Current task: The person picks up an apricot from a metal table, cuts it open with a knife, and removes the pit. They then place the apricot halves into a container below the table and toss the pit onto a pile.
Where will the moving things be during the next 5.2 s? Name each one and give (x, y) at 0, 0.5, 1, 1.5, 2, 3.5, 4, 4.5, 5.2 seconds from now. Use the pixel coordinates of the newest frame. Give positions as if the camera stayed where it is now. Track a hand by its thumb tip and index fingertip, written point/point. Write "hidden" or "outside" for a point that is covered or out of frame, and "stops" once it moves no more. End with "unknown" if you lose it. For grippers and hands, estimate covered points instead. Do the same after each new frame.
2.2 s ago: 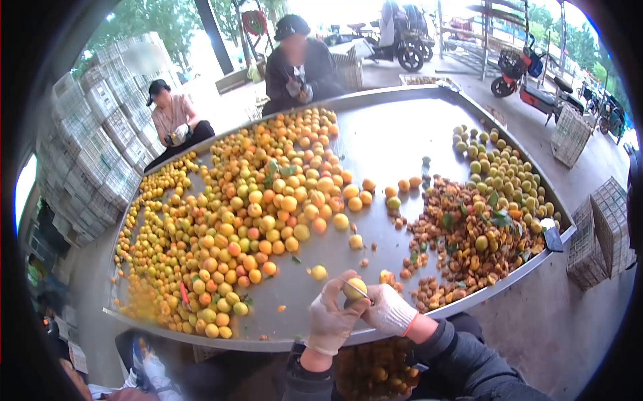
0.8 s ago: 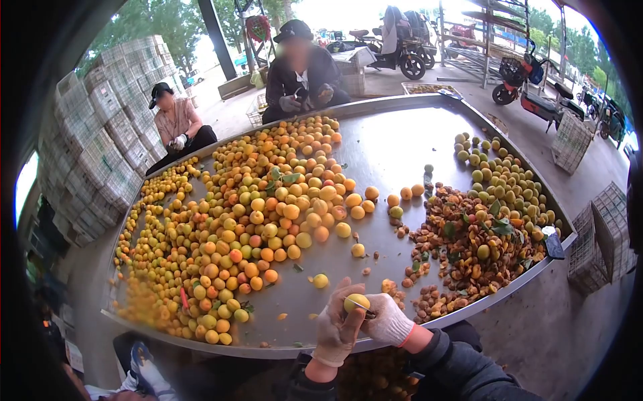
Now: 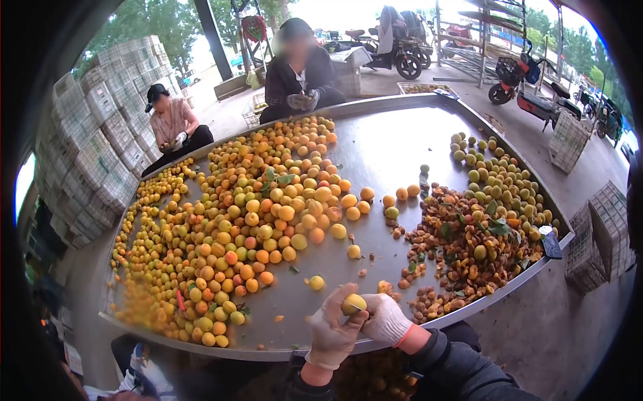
curved knife with red handle: (362, 310) (359, 306) (351, 311) (404, 279) (388, 289) (372, 311) (367, 314) (355, 325) (379, 287)
yellow-green apricot: (353, 305) (350, 299) (354, 312) (349, 303) (372, 302) (341, 301) (340, 300) (333, 307) (357, 311)
left hand: (367, 309)/(351, 289) (358, 303)/(345, 285) (371, 319)/(354, 296) (359, 303)/(349, 289) (380, 314)/(373, 293) (341, 310)/(342, 286) (335, 307)/(338, 282) (342, 312)/(331, 288) (370, 314)/(365, 288)
right hand: (353, 318)/(350, 310) (346, 317)/(351, 316) (349, 342)/(346, 336) (382, 295)/(373, 292) (373, 308)/(371, 294) (368, 321)/(361, 317) (364, 321)/(358, 318) (348, 343)/(343, 345) (360, 301)/(359, 300)

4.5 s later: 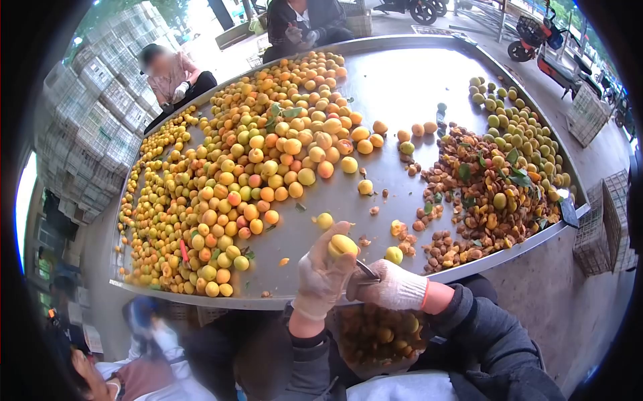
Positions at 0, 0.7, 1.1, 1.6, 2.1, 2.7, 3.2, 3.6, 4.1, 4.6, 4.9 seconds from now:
curved knife with red handle: (367, 270) (395, 226) (422, 212) (410, 220) (469, 215) (441, 203) (439, 200) (383, 227) (434, 197) (441, 113) (432, 123)
yellow-green apricot: (343, 248) (370, 254) (355, 246) (367, 250) (391, 260) (392, 262) (359, 247) (364, 236) (363, 252) hidden hidden
left hand: (352, 254)/(341, 225) (383, 258)/(380, 225) (356, 254)/(356, 224) (365, 244)/(373, 237) (379, 245)/(395, 251) (382, 246)/(393, 258) (347, 234)/(364, 233) (356, 242)/(351, 223) (353, 245)/(367, 239) (401, 290)/(405, 268) (399, 281)/(399, 260)
right hand: (357, 291)/(353, 293) (373, 241)/(372, 240) (408, 208)/(394, 213) (388, 229)/(380, 216) (435, 206)/(435, 190) (422, 190)/(420, 181) (415, 190)/(409, 182) (367, 239)/(365, 225) (412, 205)/(414, 198) (439, 125)/(441, 121) (430, 129)/(430, 119)

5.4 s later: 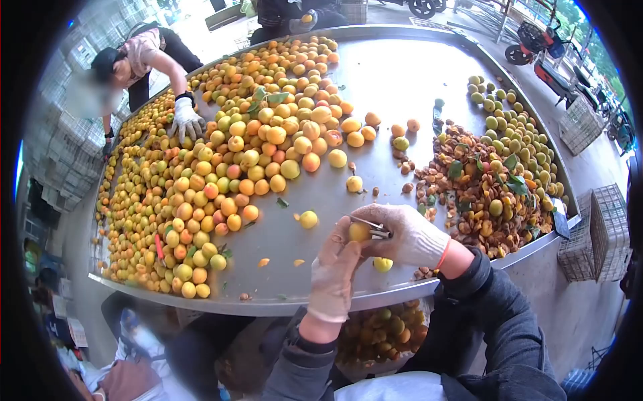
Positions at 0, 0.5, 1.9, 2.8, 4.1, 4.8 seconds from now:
curved knife with red handle: (375, 227) (378, 263) (352, 264) (364, 268) (363, 260) (372, 275)
yellow-orange apricot: (359, 232) (335, 244) (356, 267) (352, 263) (360, 266) (351, 259)
left hand: (356, 243)/(346, 217) (318, 249)/(334, 227) (371, 279)/(355, 250) (367, 277)/(354, 249) (371, 278)/(359, 249) (366, 274)/(356, 239)
right hand: (366, 246)/(357, 216) (365, 276)/(355, 273) (348, 297)/(341, 295) (349, 285)/(344, 275) (352, 289)/(346, 278) (363, 296)/(356, 292)

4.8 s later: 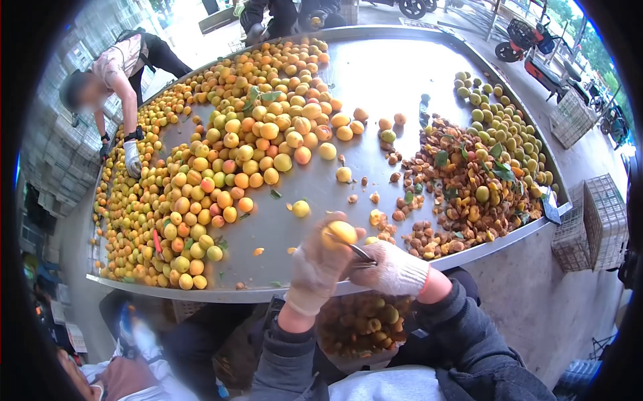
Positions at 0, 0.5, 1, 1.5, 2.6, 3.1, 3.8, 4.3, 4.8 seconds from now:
curved knife with red handle: (361, 254) (393, 215) (440, 211) (451, 217) (335, 245) (413, 200) (382, 119) (347, 216) (353, 263)
yellow-orange apricot: (340, 236) (354, 236) (337, 247) (364, 260) hidden (336, 248) hidden hidden hidden
orange apricot: (385, 123) (385, 123) (385, 123) (385, 123) (385, 123) (385, 123) (359, 175) (332, 227) (327, 243)
left hand: (353, 246)/(343, 217) (339, 234)/(338, 212) (315, 227)/(352, 225) (356, 239)/(375, 245) (325, 227)/(342, 221) (326, 242)/(345, 237) (353, 266)/(357, 250) (311, 224)/(334, 216) (325, 254)/(326, 225)
right hand: (353, 274)/(346, 271) (370, 228)/(362, 231) (406, 210)/(398, 200) (407, 208)/(408, 196) (340, 259)/(342, 246) (391, 209)/(394, 195) (376, 124)/(380, 116) (345, 243)/(332, 216) (347, 274)/(338, 265)

